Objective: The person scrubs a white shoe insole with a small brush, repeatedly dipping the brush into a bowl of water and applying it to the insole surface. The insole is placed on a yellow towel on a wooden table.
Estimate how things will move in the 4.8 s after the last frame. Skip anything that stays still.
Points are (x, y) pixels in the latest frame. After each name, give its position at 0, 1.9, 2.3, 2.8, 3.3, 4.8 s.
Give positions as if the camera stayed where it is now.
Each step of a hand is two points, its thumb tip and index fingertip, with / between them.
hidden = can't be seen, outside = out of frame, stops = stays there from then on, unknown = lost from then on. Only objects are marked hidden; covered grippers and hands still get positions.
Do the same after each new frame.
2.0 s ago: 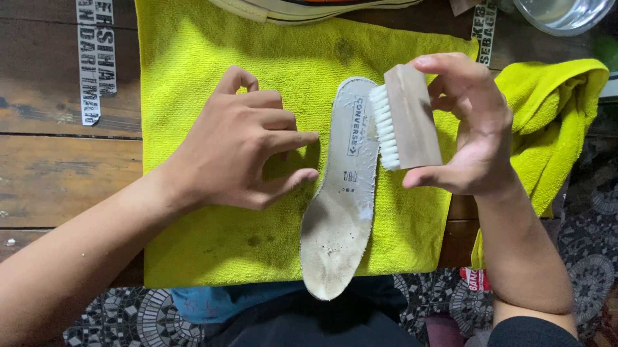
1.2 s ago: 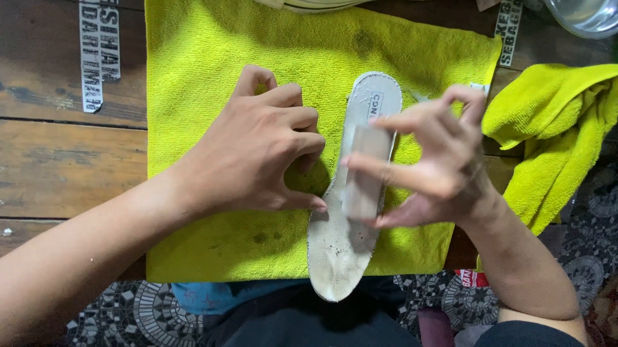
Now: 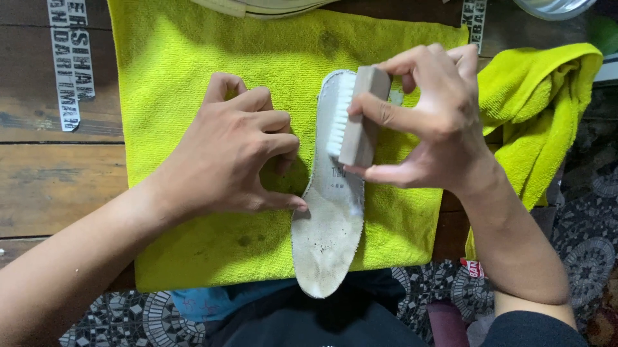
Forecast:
wooden brush with white bristles: (359, 118) outside outside outside outside outside
left hand: (310, 221)/(269, 170) (308, 217)/(270, 170) (308, 215)/(274, 167) (311, 216)/(274, 171) (314, 218)/(274, 172) (320, 195)/(301, 183)
right hand: (338, 173)/(346, 115) outside outside outside outside outside

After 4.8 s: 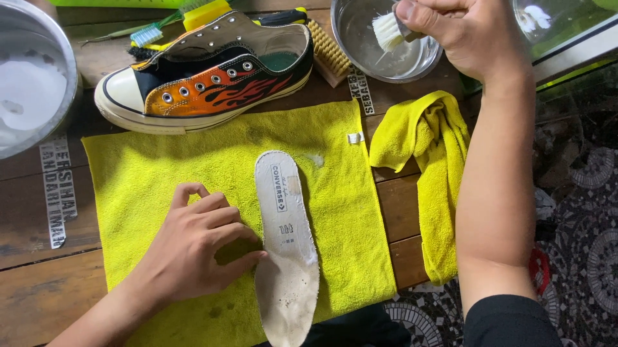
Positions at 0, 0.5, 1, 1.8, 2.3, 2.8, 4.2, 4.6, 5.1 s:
wooden brush with white bristles: (396, 29) (404, 25) (412, 22) (401, 31) (391, 31) (389, 99) (284, 222) (289, 228) (278, 228)
left hand: (269, 255)/(252, 248) (273, 255)/(258, 257) (272, 248)/(252, 260) (257, 233)/(228, 234) (254, 228)/(237, 221) (255, 258)/(218, 236) (275, 307)/(239, 169) stops

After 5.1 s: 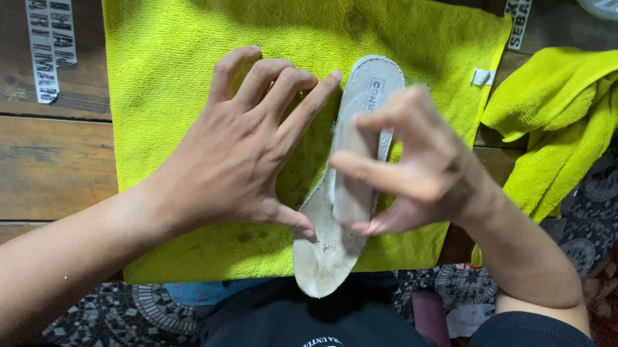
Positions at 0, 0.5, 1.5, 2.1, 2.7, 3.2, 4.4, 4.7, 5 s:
wooden brush with white bristles: (353, 170) (379, 151) (369, 139) (332, 191) (357, 175) (345, 174) (398, 97) (376, 117) (337, 180)
right hand: (341, 231)/(338, 156) (361, 215)/(372, 132) (336, 197)/(355, 123) (317, 251)/(312, 180) (346, 232)/(350, 164) (327, 227)/(330, 160) (359, 147)/(387, 77) (347, 171)/(360, 103) (327, 234)/(312, 174)

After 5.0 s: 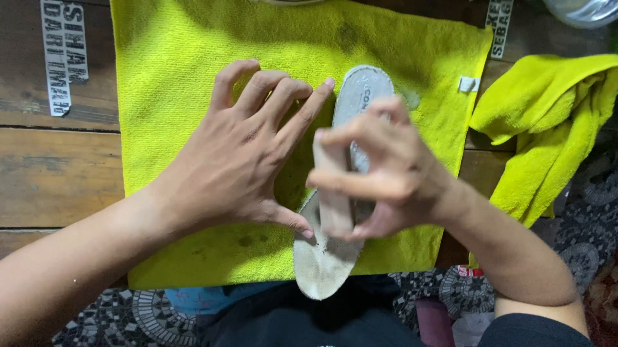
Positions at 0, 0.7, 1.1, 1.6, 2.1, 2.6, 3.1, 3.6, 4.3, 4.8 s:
wooden brush with white bristles: (333, 183) (372, 207) (367, 233) (374, 215) (369, 217) (379, 194) (360, 237) (369, 214) (392, 154) (386, 146)
right hand: (325, 235)/(310, 178) (344, 256)/(354, 196) (350, 277)/(352, 226) (344, 257)/(366, 202) (350, 258)/(350, 208) (358, 241)/(363, 181) (349, 277)/(338, 239) (348, 249)/(355, 205) (366, 210)/(375, 129) (361, 204)/(394, 123)

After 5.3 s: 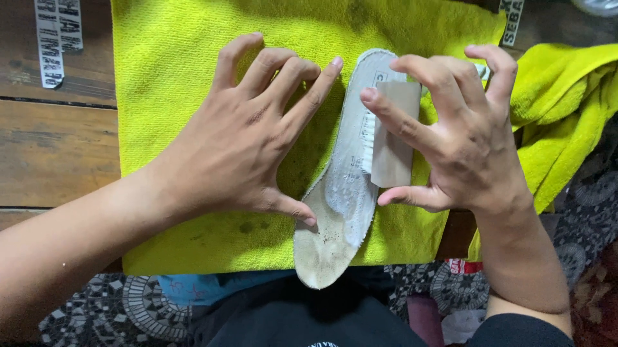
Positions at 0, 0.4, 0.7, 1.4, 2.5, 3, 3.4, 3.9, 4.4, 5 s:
wooden brush with white bristles: (391, 135) (397, 141) (398, 141) (367, 204) (391, 134) (381, 181) (375, 181) (368, 169) (385, 112) (370, 167)
left hand: (320, 240)/(338, 61) (321, 243)/(340, 61) (321, 243)/(339, 62) (321, 243)/(343, 71) (323, 242)/(343, 73) (320, 243)/(340, 72) (321, 243)/(342, 72) (323, 244)/(342, 75) (324, 247)/(349, 75) (320, 244)/(348, 78)
right hand: (382, 212)/(360, 93) (372, 209)/(410, 89) (378, 199)/(402, 83) (364, 255)/(359, 161) (373, 201)/(406, 81) (374, 226)/(382, 134) (370, 228)/(373, 137) (358, 227)/(361, 122) (362, 175)/(399, 53) (349, 227)/(370, 122)

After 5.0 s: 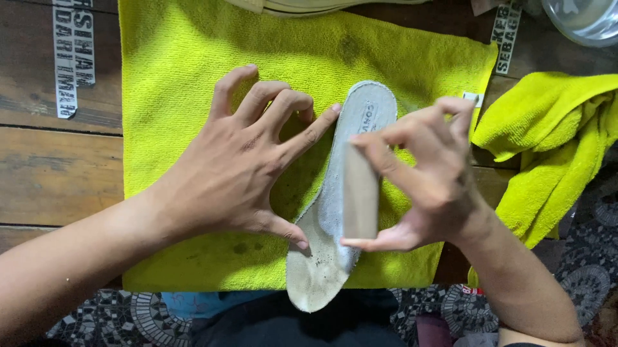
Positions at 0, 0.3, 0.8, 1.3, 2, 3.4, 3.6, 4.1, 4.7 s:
wooden brush with white bristles: (360, 191) (374, 164) (345, 193) (384, 122) (365, 165) (357, 216) (361, 177) (365, 208) (349, 207)
right hand: (338, 250)/(361, 147) (351, 222)/(392, 120) (322, 250)/(345, 144) (353, 185)/(405, 71) (341, 217)/(372, 118) (344, 259)/(362, 181) (339, 232)/(367, 129) (354, 260)/(372, 173) (340, 257)/(351, 162)

